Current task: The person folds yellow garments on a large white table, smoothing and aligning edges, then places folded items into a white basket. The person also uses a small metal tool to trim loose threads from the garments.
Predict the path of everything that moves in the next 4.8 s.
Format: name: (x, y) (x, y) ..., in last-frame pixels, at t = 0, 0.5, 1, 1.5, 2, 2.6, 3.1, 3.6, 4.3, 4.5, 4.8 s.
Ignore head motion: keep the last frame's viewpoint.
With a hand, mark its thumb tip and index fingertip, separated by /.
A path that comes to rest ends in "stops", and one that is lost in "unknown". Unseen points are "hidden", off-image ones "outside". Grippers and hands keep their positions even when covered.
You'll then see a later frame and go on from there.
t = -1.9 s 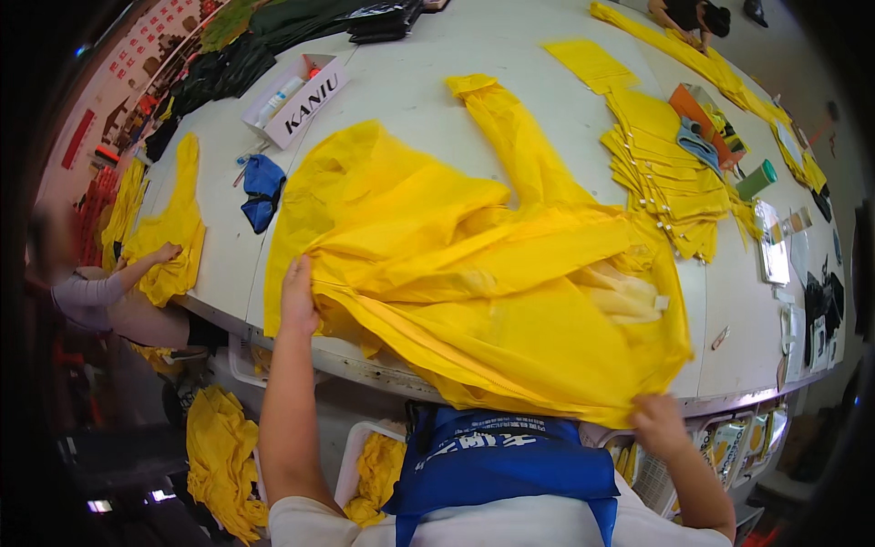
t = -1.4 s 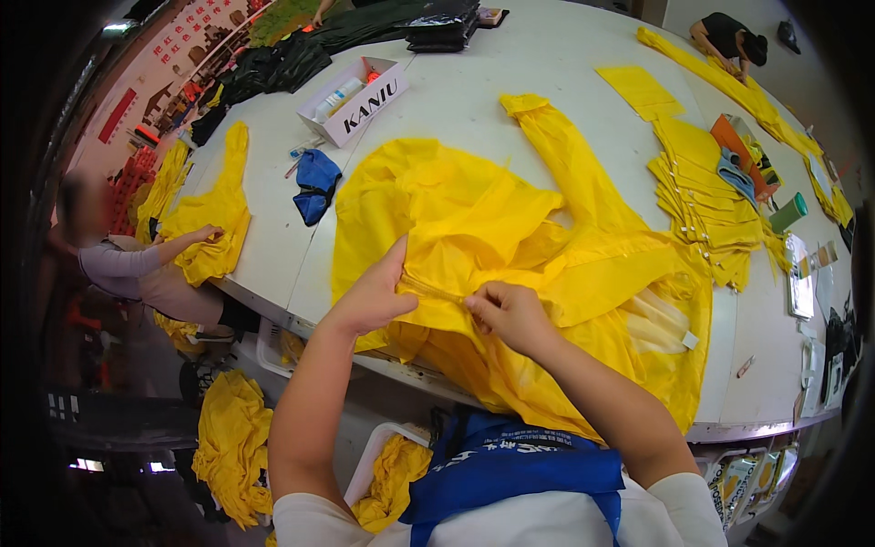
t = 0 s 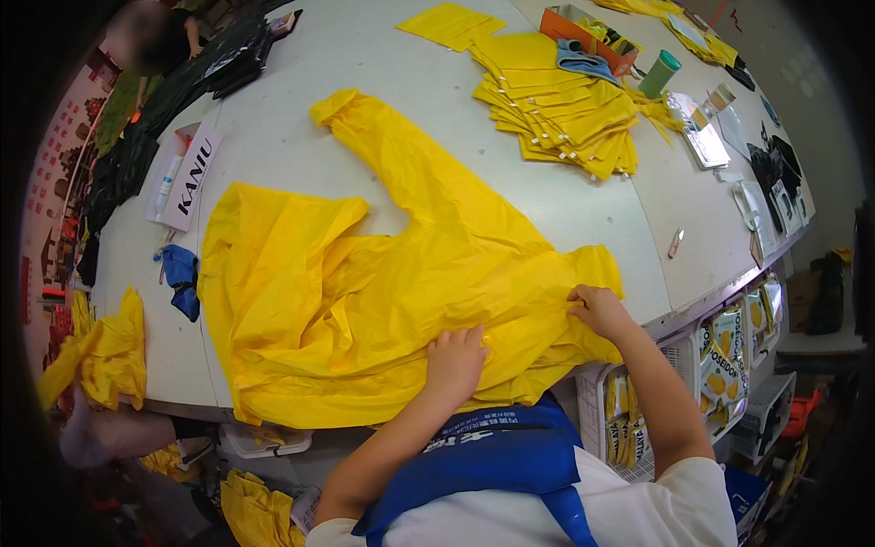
yellow rain jacket: (403, 301) (409, 294) (411, 293) (411, 293) (410, 292) (426, 296) (431, 294) (434, 295) (429, 292) (436, 287) (449, 289)
left hand: (484, 354)/(478, 333) (481, 340)/(472, 338) (480, 341)/(469, 338) (479, 339)/(471, 336) (480, 341)/(472, 338) (476, 344)/(468, 341) (476, 346)/(468, 342) (478, 347)/(469, 345) (477, 347)/(469, 341) (531, 333)/(527, 314) (553, 332)/(552, 328)
right hand: (572, 310)/(573, 303) (559, 303)/(565, 301) (559, 303)/(565, 300) (567, 312)/(572, 307) (560, 301)/(567, 298) (566, 319)/(570, 315) (565, 318)/(570, 315) (564, 316)/(571, 313) (558, 314)/(566, 309) (562, 321)/(564, 316) (583, 331)/(585, 325)

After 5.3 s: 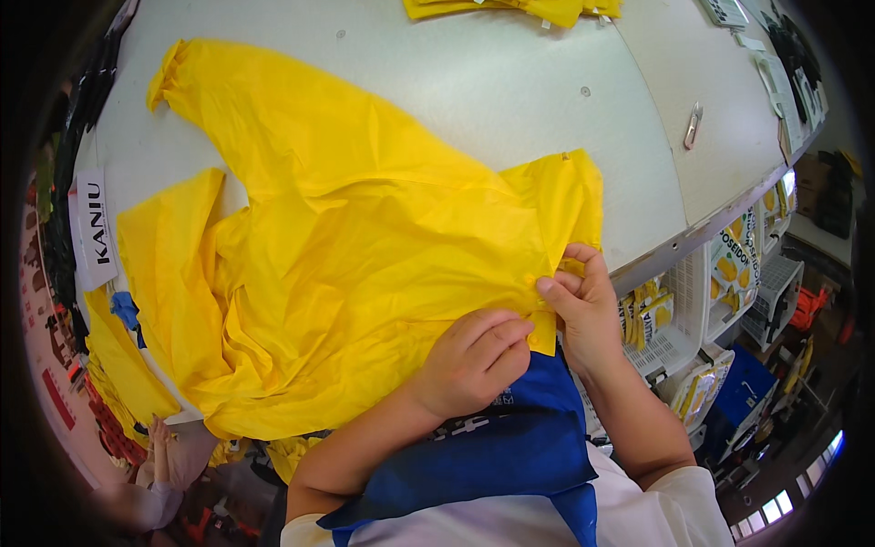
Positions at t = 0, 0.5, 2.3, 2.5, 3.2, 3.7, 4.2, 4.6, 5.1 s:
yellow rain jacket: (349, 267) (349, 266) (307, 296) (312, 283) (342, 275) (338, 289) (337, 291) (335, 286) (325, 289)
small metal thread snips: (693, 126) (693, 126) (693, 126) (693, 126) (687, 116) (596, 300) (572, 327) (600, 272) (597, 244)
left hand: (518, 349)/(519, 348) (521, 337)/(529, 330) (537, 342)/(548, 310) (541, 311)/(547, 283) (543, 322)/(542, 318) (543, 338)/(535, 340) (540, 340)/(532, 342) (544, 341)/(530, 345) (534, 284)/(531, 263)
right hand: (541, 282)/(560, 253) (536, 291)/(562, 263) (589, 291)/(590, 265) (647, 212)/(653, 193) (677, 119)/(688, 122) (609, 299)/(591, 285) (580, 330)/(568, 313) (599, 291)/(600, 260) (588, 254)/(579, 238)

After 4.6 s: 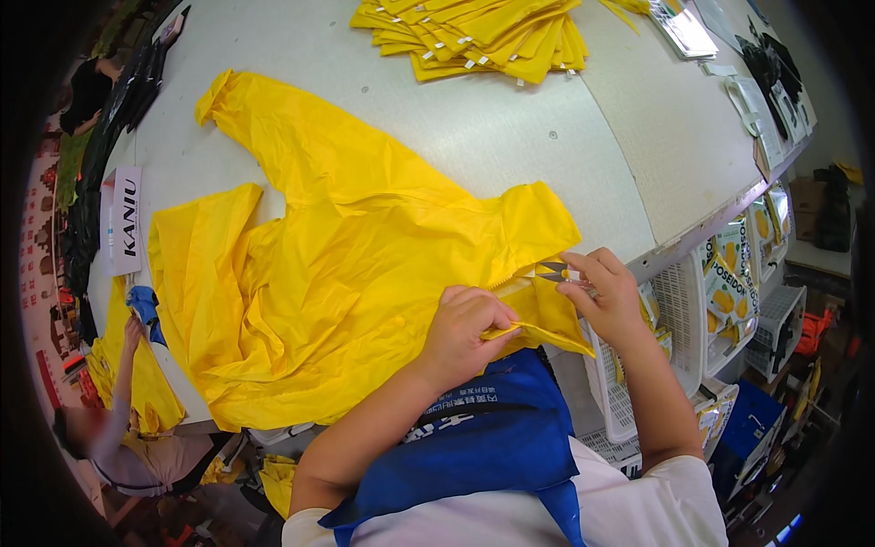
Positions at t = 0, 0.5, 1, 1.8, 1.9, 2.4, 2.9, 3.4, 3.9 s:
yellow rain jacket: (349, 273) (341, 275) (338, 278) (343, 282) (343, 282) (340, 282) (341, 278) (335, 287) (295, 304)
small metal thread snips: (562, 273) (555, 249) (555, 241) (544, 287) (551, 279) (532, 291) (539, 292) (541, 283) (320, 394)
left hand: (515, 332)/(501, 331) (504, 281)/(499, 261) (505, 299)/(503, 295) (509, 298)/(503, 292) (507, 297)/(504, 291) (499, 296)/(505, 289) (505, 299)/(510, 296) (511, 303)/(514, 281) (297, 383)/(286, 373)
right hand: (564, 292)/(563, 265) (551, 259)/(542, 246) (554, 252)/(540, 240) (546, 303)/(556, 274) (548, 302)/(559, 273) (540, 302)/(545, 276) (543, 308)/(549, 281) (551, 293)/(559, 268) (354, 374)/(353, 367)

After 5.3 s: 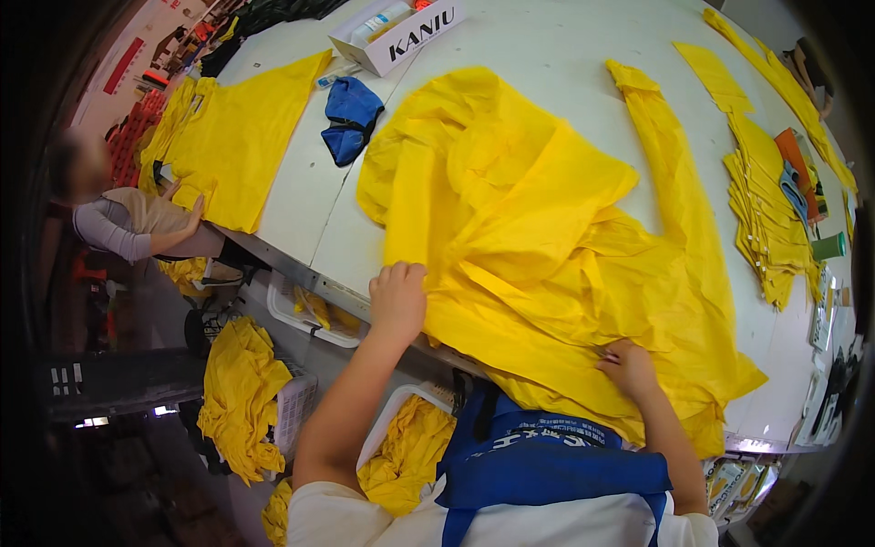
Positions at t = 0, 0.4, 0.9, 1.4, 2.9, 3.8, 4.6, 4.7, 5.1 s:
yellow rain jacket: (547, 260) (570, 269) (575, 271) (570, 278) (570, 282) (566, 288) (569, 276) (569, 272) (583, 283)
small metal thread snips: (608, 357) (491, 395) (479, 401) (531, 380) (617, 322) (504, 361) (613, 298) (626, 296) (690, 304)
left hand: (432, 300)/(430, 287) (475, 368)/(477, 354) (503, 300)/(495, 301) (498, 333)/(510, 321) (469, 356)/(484, 344) (469, 354)/(468, 339) (432, 334)/(435, 311) (501, 346)/(514, 310) (538, 305)/(540, 277)
right hand: (600, 366)/(609, 357) (507, 381)/(499, 349) (498, 394)/(483, 382) (527, 363)/(525, 352) (598, 327)/(599, 321) (505, 361)/(498, 351) (614, 304)/(626, 293) (621, 298)/(627, 291) (679, 300)/(679, 310)

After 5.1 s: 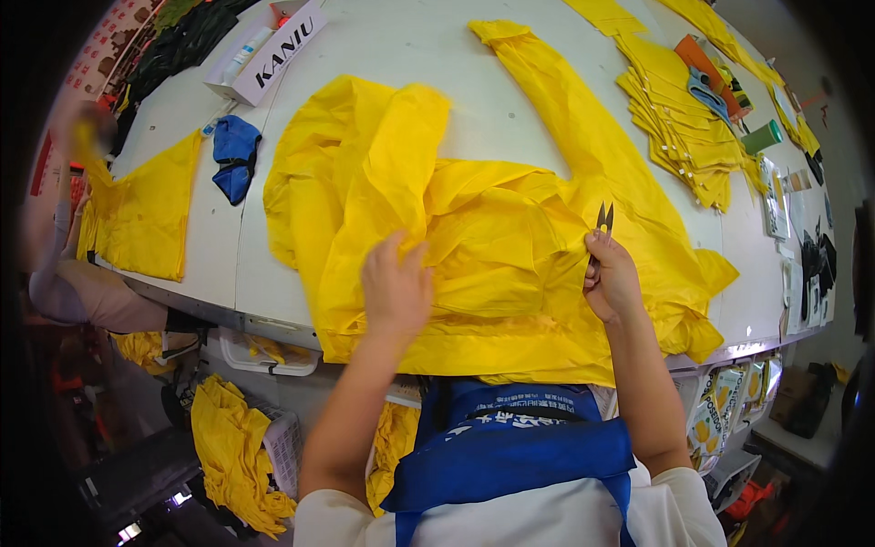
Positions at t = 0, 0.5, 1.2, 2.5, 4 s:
yellow rain jacket: (472, 246) (490, 244) (492, 248) (497, 244) (514, 256)
small metal thread snips: (602, 232) (608, 228) (562, 314) (632, 257) (681, 296)
left hand: (435, 282)/(428, 254) (523, 312)/(523, 302) (523, 311)/(524, 310) (550, 337)/(551, 310) (537, 121)/(525, 109)
right hand: (588, 231)/(591, 242) (597, 236)/(594, 235) (559, 332)/(569, 311) (607, 266)/(607, 255) (653, 283)/(647, 276)

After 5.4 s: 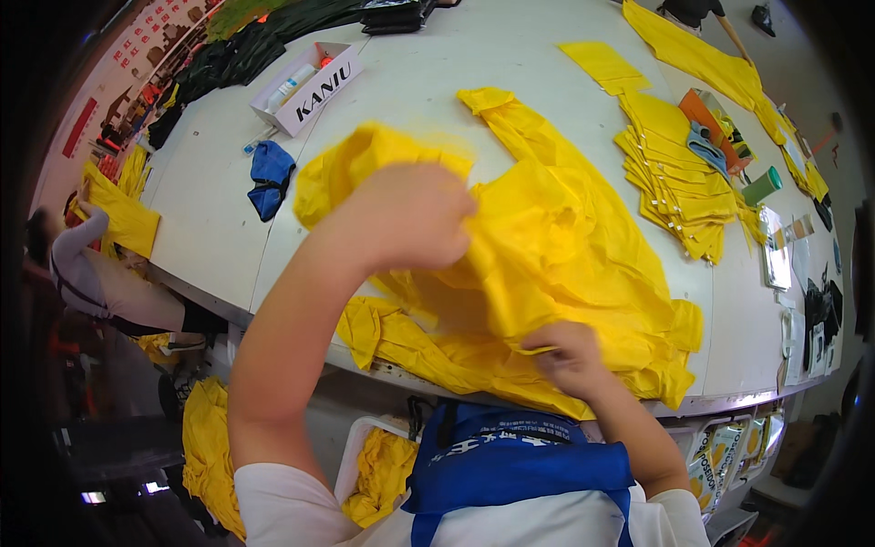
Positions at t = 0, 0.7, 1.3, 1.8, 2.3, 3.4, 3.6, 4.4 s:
yellow rain jacket: (520, 260) (499, 251) (507, 265) (505, 264) (499, 266) (504, 270) (503, 271) hidden
small metal thread snips: hidden (705, 294) (631, 333) (570, 359) (582, 350) (577, 333) (569, 334) (567, 336)
left hand: (444, 220)/(440, 222) (466, 256)/(475, 224) (484, 317)/(499, 291) (475, 300)/(504, 285) (503, 307)/(509, 285) (497, 309)/(516, 291) (498, 311)/(517, 292) unknown
right hand: (539, 351)/(529, 342) (690, 331)/(686, 345) (646, 298)/(654, 267) (567, 346)/(562, 325) (569, 343)/(559, 323) (585, 347)/(588, 321) (579, 350)/(581, 324) (572, 352)/(575, 327)

